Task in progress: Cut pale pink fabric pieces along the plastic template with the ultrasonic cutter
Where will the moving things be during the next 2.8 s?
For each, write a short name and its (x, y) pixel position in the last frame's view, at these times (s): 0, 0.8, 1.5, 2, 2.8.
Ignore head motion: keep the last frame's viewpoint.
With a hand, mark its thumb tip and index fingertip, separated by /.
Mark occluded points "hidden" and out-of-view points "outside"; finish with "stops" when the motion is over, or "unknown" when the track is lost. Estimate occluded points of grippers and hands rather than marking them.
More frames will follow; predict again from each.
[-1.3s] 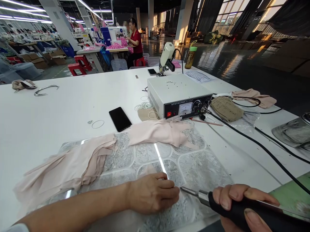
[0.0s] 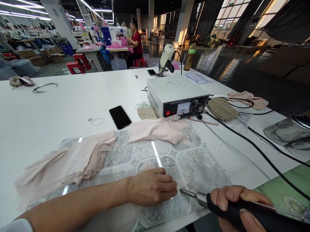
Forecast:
black handheld ultrasonic cutter: (241, 211) (244, 215) (245, 215) (247, 210) (236, 198)
left hand: (172, 195)/(175, 193) (172, 195)/(175, 193) (172, 195)/(174, 194) (171, 192)/(173, 193) (163, 194)/(163, 197)
right hand: (244, 203)/(244, 207) (241, 203)/(244, 206) (241, 204)/(244, 207) (234, 196)/(243, 200) (237, 192)/(241, 192)

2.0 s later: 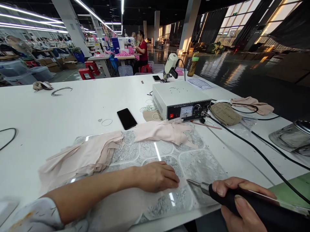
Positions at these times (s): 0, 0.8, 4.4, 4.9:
black handheld ultrasonic cutter: (242, 201) (234, 193) (232, 205) (259, 205)
sheer pale pink fabric piece: (138, 197) (138, 196) (158, 188) (164, 191)
left hand: (173, 188)/(176, 190) (166, 190)/(166, 193) (155, 192)/(158, 179) (157, 195)/(166, 185)
right hand: (231, 189)/(239, 193) (235, 187)/(239, 188) (220, 193)/(222, 190) (240, 189)/(241, 185)

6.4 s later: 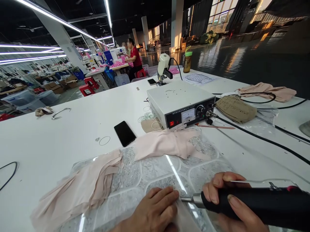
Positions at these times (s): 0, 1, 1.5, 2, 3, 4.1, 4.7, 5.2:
black handheld ultrasonic cutter: (240, 202) hidden hidden (224, 199) (243, 206) (262, 207) (246, 206) (240, 208)
sheer pale pink fabric piece: (180, 216) (181, 218) (181, 218) (181, 218) (182, 225) (185, 226) stops
left hand: (177, 222)/(175, 211) (180, 224)/(175, 212) (180, 223)/(175, 212) (181, 224)/(175, 211) (177, 227)/(182, 205) (184, 229)/(185, 205) outside/(185, 206) outside/(184, 208)

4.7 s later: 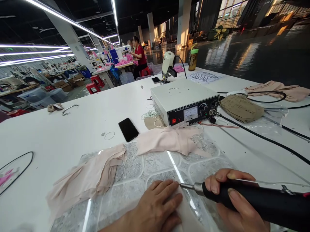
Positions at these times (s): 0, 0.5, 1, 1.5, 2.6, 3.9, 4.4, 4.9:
black handheld ultrasonic cutter: (240, 197) (233, 198) (238, 201) (238, 210) (260, 230) outside hidden hidden
sheer pale pink fabric piece: (182, 213) (182, 215) (183, 216) (183, 218) (185, 223) (176, 213) (159, 199) (156, 199)
left hand: (184, 220)/(183, 198) (183, 223)/(182, 199) (182, 221)/(182, 200) (183, 222)/(184, 201) (181, 219)/(187, 212) (176, 226)/(178, 221) (183, 228)/(190, 220) (182, 226)/(186, 223)
right hand: (228, 184)/(233, 182) (228, 186)/(233, 186) (233, 189)/(237, 187) (229, 198)/(238, 199) (252, 215)/(251, 212) outside unknown

